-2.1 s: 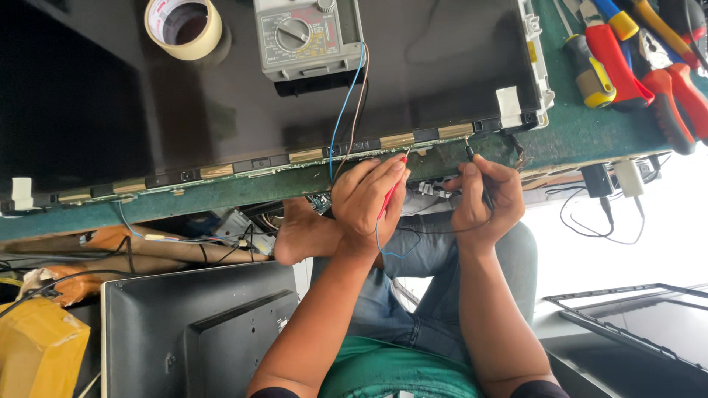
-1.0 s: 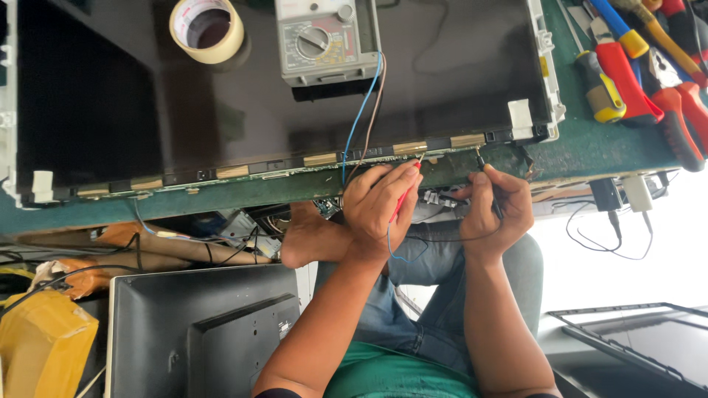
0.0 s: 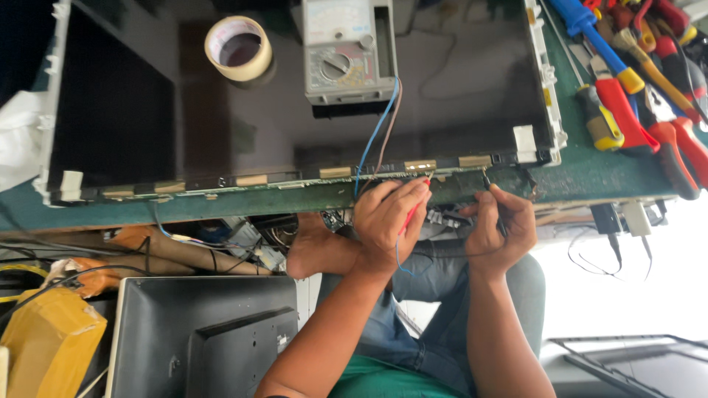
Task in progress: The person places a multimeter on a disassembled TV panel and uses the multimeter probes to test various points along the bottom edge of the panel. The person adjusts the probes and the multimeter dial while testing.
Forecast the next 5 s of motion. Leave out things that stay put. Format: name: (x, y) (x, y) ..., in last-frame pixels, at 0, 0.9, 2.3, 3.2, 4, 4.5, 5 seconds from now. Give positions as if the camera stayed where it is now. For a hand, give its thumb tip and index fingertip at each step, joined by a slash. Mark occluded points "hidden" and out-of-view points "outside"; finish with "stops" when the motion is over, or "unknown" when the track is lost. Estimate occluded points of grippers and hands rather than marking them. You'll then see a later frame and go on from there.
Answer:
red multimeter probe: (410, 216) (413, 212) (411, 214) (413, 212) (326, 57) (351, 91) (413, 243)
grey analog multimeter: (350, 48) (350, 48) (350, 48) (350, 48) (352, 43) (373, 69) (373, 73)
left hand: (428, 192)/(428, 187) (429, 192)/(429, 186) (429, 194)/(430, 187) (429, 194)/(428, 189) (345, 68)/(343, 46) (372, 96)/(366, 78) (437, 236)/(445, 216)

